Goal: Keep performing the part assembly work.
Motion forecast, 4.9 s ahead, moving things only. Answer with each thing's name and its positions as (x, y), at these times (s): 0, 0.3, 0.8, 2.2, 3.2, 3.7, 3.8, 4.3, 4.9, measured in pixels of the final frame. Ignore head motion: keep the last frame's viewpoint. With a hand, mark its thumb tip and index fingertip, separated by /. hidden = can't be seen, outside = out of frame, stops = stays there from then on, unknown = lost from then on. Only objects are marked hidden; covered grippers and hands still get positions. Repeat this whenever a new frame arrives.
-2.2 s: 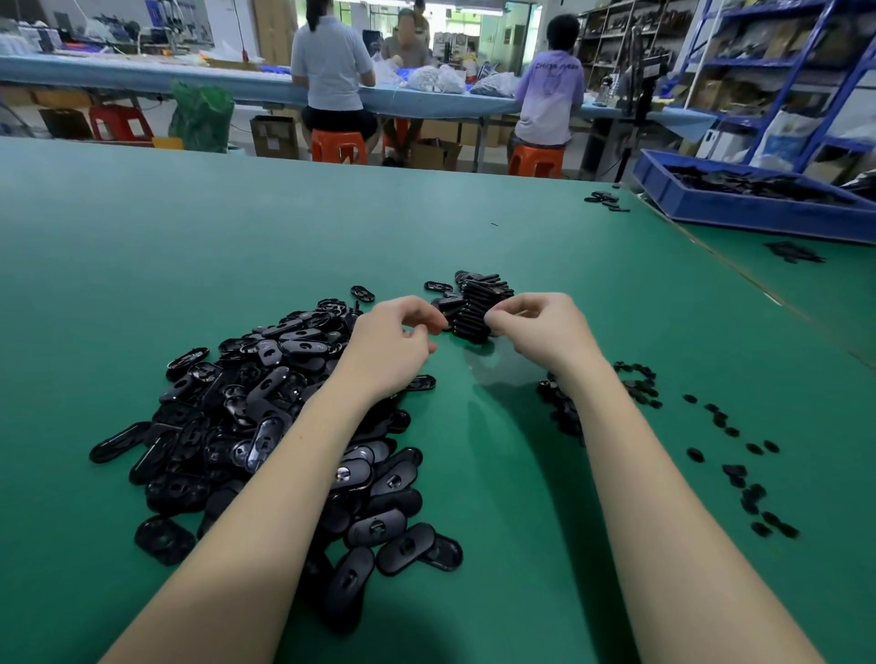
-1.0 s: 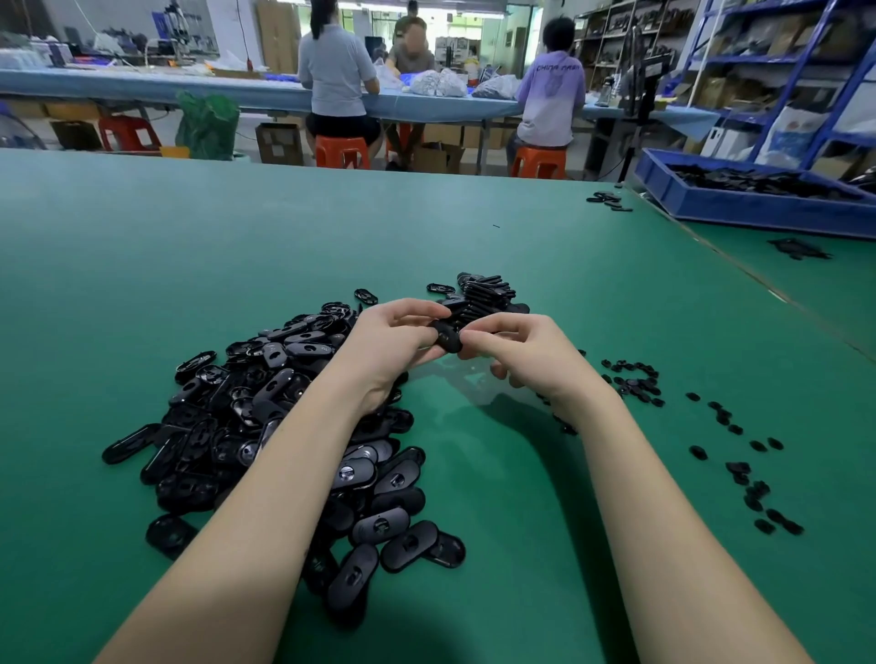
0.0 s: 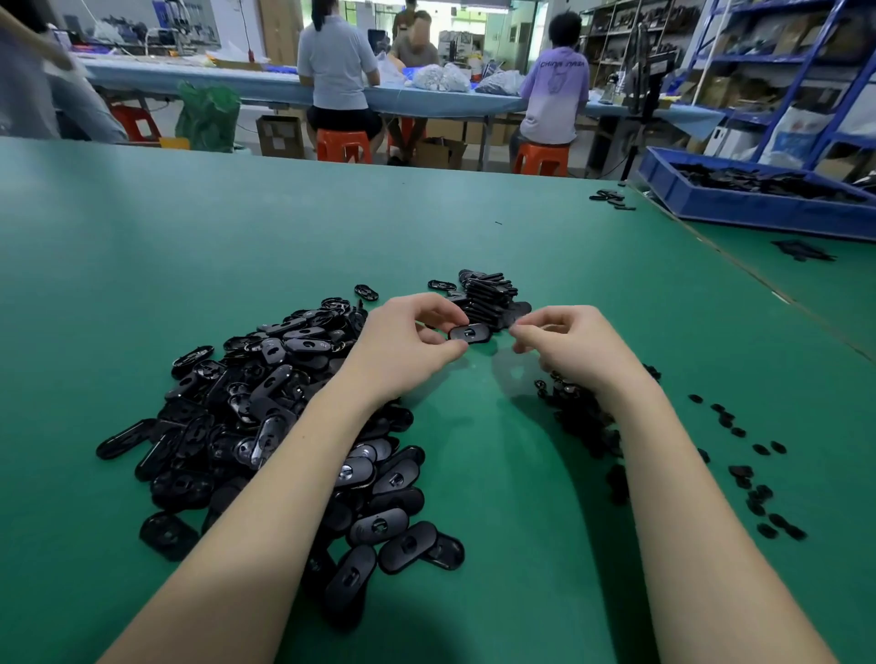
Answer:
black oval plastic shell: (469, 333) (473, 338) (472, 339) (467, 339) (467, 329) (462, 329) (461, 330) (460, 339) (477, 309)
small black round insert: hidden hidden (526, 370) (476, 340) (472, 329) hidden hidden hidden hidden
left hand: (465, 344)/(469, 327) (464, 343)/(468, 327) (461, 343)/(467, 328) (473, 347)/(468, 321) (462, 337)/(467, 315) (462, 346)/(465, 331) (463, 345)/(464, 331) (462, 350)/(463, 341) (439, 310)/(436, 307)
right hand: (516, 327)/(511, 336) (539, 375)/(541, 375) (531, 368)/(528, 367) (479, 335)/(481, 335) (470, 327)/(484, 327) (472, 335)/(480, 336) (471, 335)/(479, 336) (465, 347)/(478, 345) (488, 316)/(491, 310)

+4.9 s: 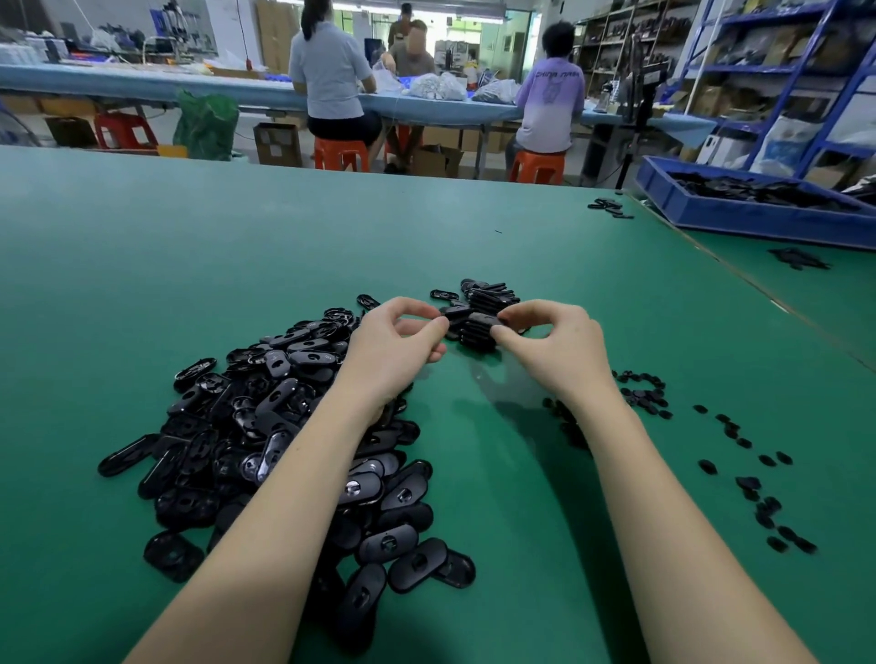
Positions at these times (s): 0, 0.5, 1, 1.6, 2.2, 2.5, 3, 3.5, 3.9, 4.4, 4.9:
black oval plastic shell: (482, 320) (483, 292) hidden hidden hidden hidden hidden hidden hidden hidden hidden
black oval plastic shell: hidden hidden (394, 378) (402, 379) (469, 366) (470, 360) (470, 353) (472, 351) (474, 352) (476, 357) (478, 343)
small black round insert: hidden hidden hidden hidden hidden hidden (542, 400) (496, 354) (481, 355) (482, 358) hidden
left hand: (444, 321)/(441, 319) (435, 319)/(436, 322) (398, 300)/(416, 296) (399, 308)/(416, 302) (462, 352)/(477, 344) (459, 364)/(475, 342) (469, 361)/(462, 340) (476, 365)/(463, 343) (480, 370)/(471, 347) (482, 375)/(477, 350) (487, 359)/(480, 336)
right hand: (493, 327)/(496, 322) (500, 288)/(498, 286) (470, 356)/(467, 362) (413, 384)/(418, 372) (509, 356)/(506, 352) (543, 409)/(544, 399) (549, 404)/(543, 391) (498, 359)/(499, 358) (484, 357)/(491, 357) (489, 359)/(494, 356) (482, 343)/(494, 344)

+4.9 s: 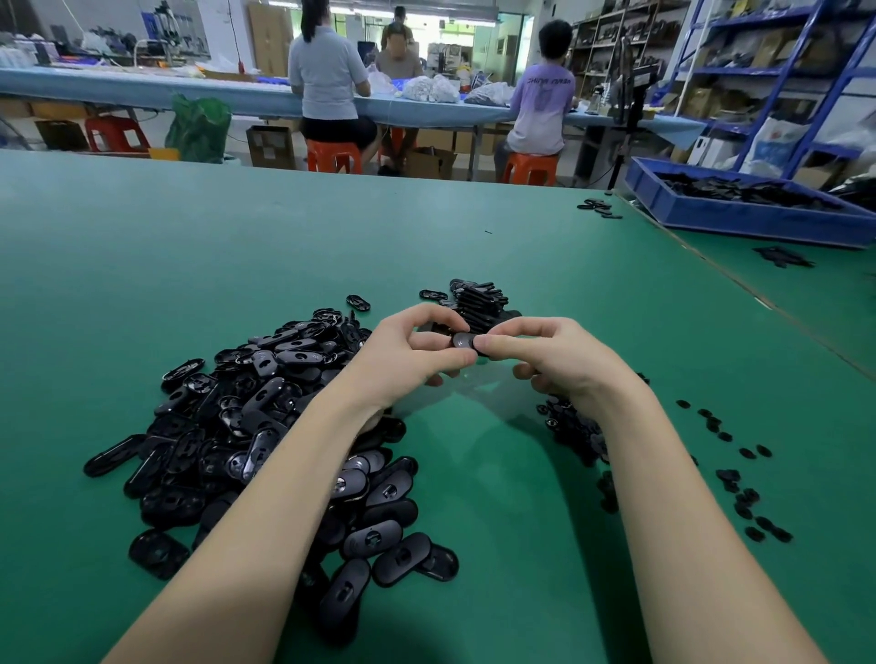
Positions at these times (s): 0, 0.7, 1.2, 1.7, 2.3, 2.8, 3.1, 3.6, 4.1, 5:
black oval plastic shell: (464, 341) (459, 342) (454, 347) (460, 344) (491, 295) (478, 291) (482, 291) hidden hidden hidden
black oval plastic shell: hidden hidden hidden hidden hidden hidden hidden hidden (431, 350) (476, 341)
left hand: (472, 356)/(465, 333) (460, 357)/(462, 343) (453, 360)/(454, 348) (444, 337)/(442, 334) (448, 344)/(451, 346) (443, 336)/(449, 341) (398, 327)/(434, 335) (384, 359)/(404, 363) (431, 343)/(447, 327) (479, 362)/(483, 330)
right hand: (467, 341)/(479, 341) (470, 351)/(480, 351) (460, 355)/(472, 353) (465, 355)/(471, 339) (510, 303)/(515, 298) (492, 292)/(503, 296) (500, 309)/(498, 308) (465, 366)/(463, 371) (467, 354)/(463, 356) (491, 341)/(492, 346)

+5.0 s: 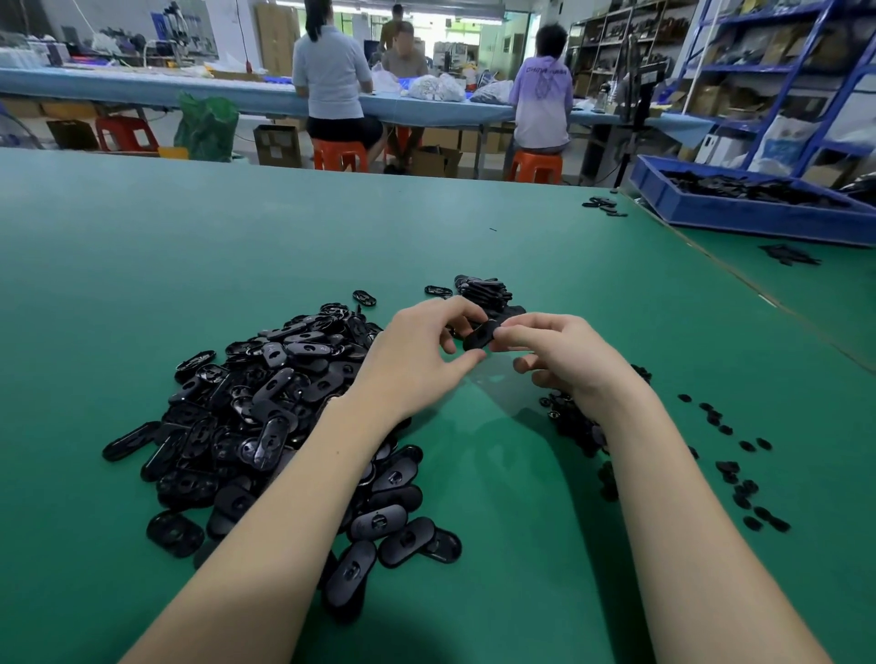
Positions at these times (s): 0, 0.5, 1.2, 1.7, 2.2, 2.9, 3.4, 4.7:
black oval plastic shell: (480, 334) (473, 341) (475, 347) (476, 344) (479, 349) (464, 357) (463, 359) (481, 307)
left hand: (483, 355)/(487, 323) (463, 352)/(475, 333) (467, 356)/(477, 339) (474, 356)/(487, 319) (479, 358)/(489, 329) (468, 354)/(468, 350) (470, 355)/(467, 352) (458, 371)/(440, 356)
right hand: (495, 334)/(496, 339) (545, 397)/(544, 385) (495, 348)/(496, 345) (486, 344)/(492, 339) (481, 346)/(492, 338) (473, 360)/(482, 356) (474, 366)/(483, 364) (493, 309)/(492, 308)

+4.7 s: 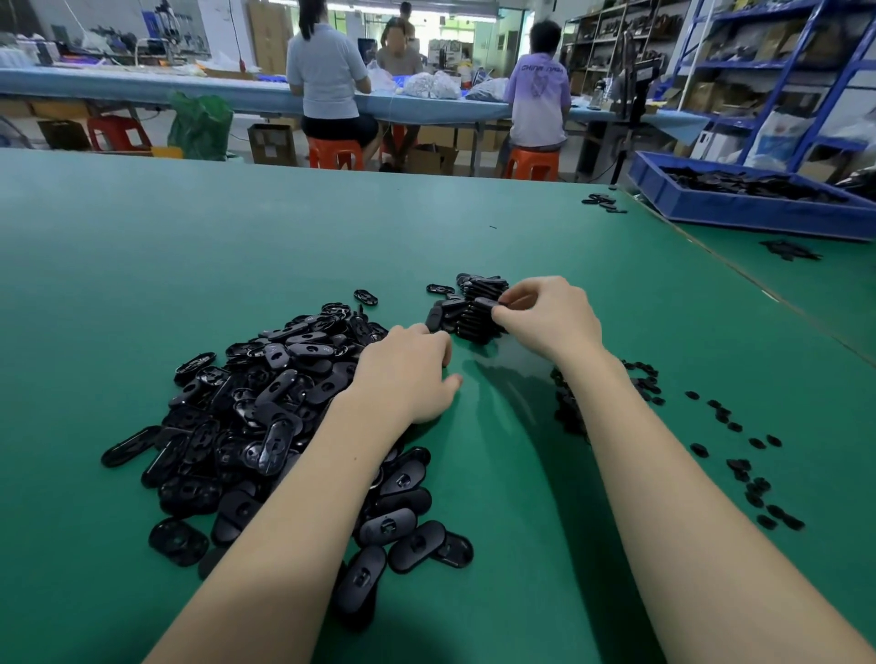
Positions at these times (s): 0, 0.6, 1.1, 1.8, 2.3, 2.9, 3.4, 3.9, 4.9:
black oval plastic shell: hidden hidden (405, 346) (405, 360) (455, 332) (476, 348) (469, 344) (476, 356) (480, 355)
small black round insert: hidden hidden hidden hidden hidden hidden hidden (559, 381) (495, 353)
left hand: (463, 370)/(444, 355) (463, 372)/(446, 356) (383, 344)/(423, 342) (410, 356)/(418, 347) (452, 331)/(459, 320) (469, 354)/(471, 339) (467, 356)/(475, 336) (473, 366)/(483, 348) (478, 360)/(492, 346)
right hand: (497, 307)/(496, 306) (501, 304)/(497, 295) (461, 359)/(458, 359) (454, 361)/(452, 365) (450, 351)/(454, 329) (475, 363)/(464, 345) (499, 346)/(492, 338) (563, 388)/(562, 379) (497, 357)/(500, 354)

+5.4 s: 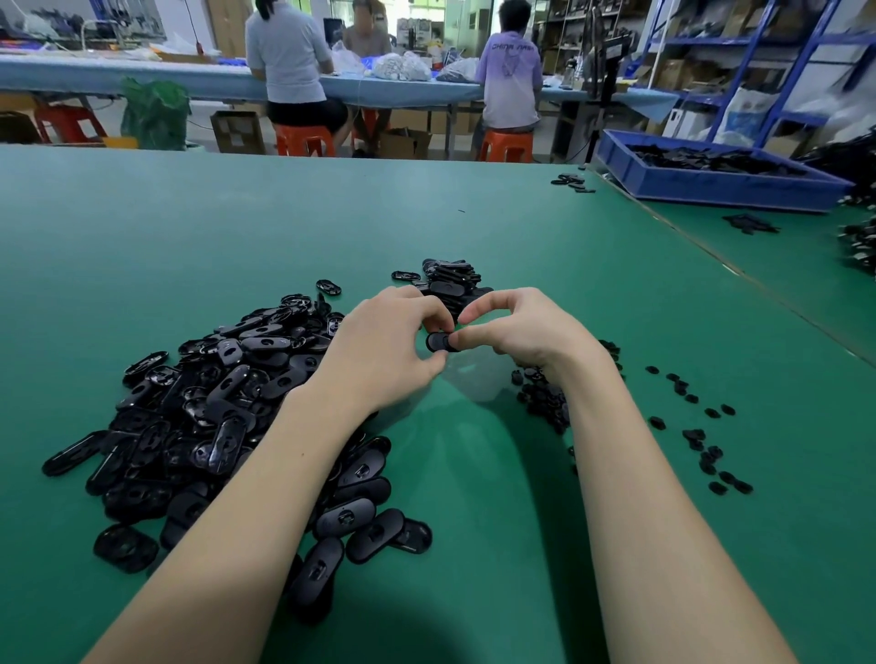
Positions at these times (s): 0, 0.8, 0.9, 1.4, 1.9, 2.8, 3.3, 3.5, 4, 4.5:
black oval plastic shell: (439, 341) (436, 331) (433, 327) (433, 332) (434, 332) (480, 304) (478, 298) (477, 306) hidden hidden
black oval plastic shell: hidden hidden hidden hidden hidden (401, 355) (401, 355) (400, 357) (403, 345) (438, 332)
left hand: (445, 347)/(454, 329) (444, 342)/(451, 324) (443, 334)/(448, 322) (438, 337)/(436, 332) (440, 339)/(438, 334) (391, 318)/(407, 313) (376, 342)/(411, 336) (371, 343)/(404, 336) (388, 337)/(409, 337) (437, 356)/(432, 328)
right hand: (444, 341)/(464, 328) (441, 335)/(456, 334) (438, 333)/(455, 330) (441, 338)/(447, 335) (446, 339)/(452, 338) (492, 307)/(496, 301) (482, 284)/(490, 285) (481, 302)/(485, 302) (457, 329)/(448, 322) (456, 321)/(456, 327)

